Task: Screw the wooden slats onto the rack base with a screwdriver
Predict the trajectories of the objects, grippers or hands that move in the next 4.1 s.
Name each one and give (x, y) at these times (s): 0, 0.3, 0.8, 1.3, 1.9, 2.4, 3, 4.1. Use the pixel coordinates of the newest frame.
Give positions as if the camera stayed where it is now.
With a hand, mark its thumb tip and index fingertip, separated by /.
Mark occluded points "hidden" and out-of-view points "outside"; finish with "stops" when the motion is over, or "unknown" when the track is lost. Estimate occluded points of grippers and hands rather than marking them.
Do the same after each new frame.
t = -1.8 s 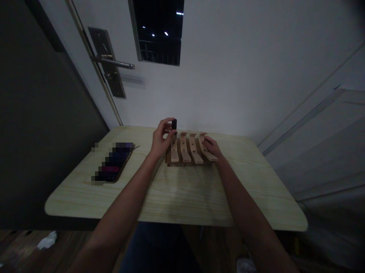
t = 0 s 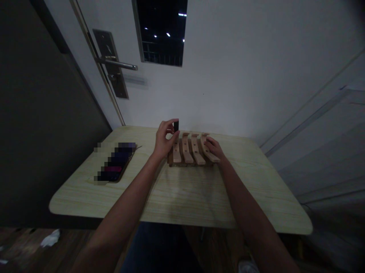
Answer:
left hand: (180, 132)/(178, 120) (180, 133)/(180, 121) (177, 133)/(178, 120) (179, 132)/(178, 121) (180, 133)/(179, 122) (179, 131)/(178, 122) (181, 133)/(178, 122) (181, 137)/(174, 127)
right hand: (203, 141)/(203, 142) (203, 141)/(203, 142) (204, 141)/(203, 141) (203, 141)/(203, 142) (203, 141)/(202, 141) (203, 141)/(202, 141) (203, 141)/(202, 142) (178, 126)/(171, 123)

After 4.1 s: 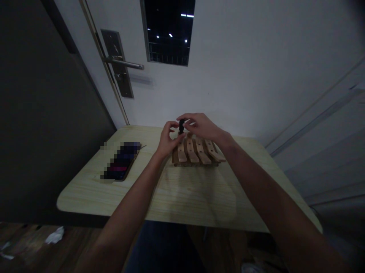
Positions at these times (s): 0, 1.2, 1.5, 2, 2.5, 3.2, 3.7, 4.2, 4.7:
left hand: (186, 136)/(179, 126) (185, 144)/(182, 132) (185, 144)/(182, 131) (185, 144)/(182, 132) (185, 144)/(182, 131) (184, 147)/(181, 129) stops
right hand: (183, 124)/(176, 122) (175, 128)/(178, 124) (178, 128)/(178, 127) (177, 126)/(176, 125) (181, 128)/(179, 126) stops

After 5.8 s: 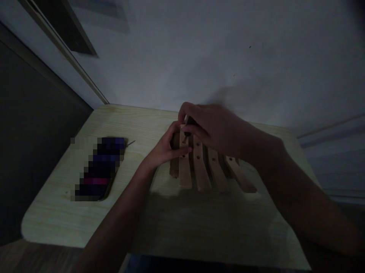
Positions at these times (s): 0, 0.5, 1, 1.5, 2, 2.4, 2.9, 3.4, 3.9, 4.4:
short black-handled screwdriver: (190, 124) (192, 129) (194, 130) (197, 130) (190, 124) (196, 124) (192, 121) (211, 125) (210, 137) (206, 144)
long metal screw: (131, 143) (131, 143) (131, 143) (131, 143) (131, 143) (131, 143) (131, 143) (131, 143) (146, 142) (162, 142)
left hand: (192, 152)/(189, 125) (192, 152)/(189, 123) (192, 152)/(190, 123) (192, 151)/(190, 123) (192, 150)/(189, 124) (192, 150)/(188, 122) (192, 149)/(187, 120) (172, 139)/(174, 123) (137, 142)/(141, 141) (154, 146)/(161, 142)
right hand: (185, 128)/(182, 125) (194, 133)/(188, 132) (190, 136)/(182, 128) (195, 134)/(186, 125) (181, 127)/(185, 121) (184, 124)/(195, 123) (183, 124)/(189, 119) (200, 121)/(208, 124) (201, 137)/(206, 135) (199, 144)/(200, 141)

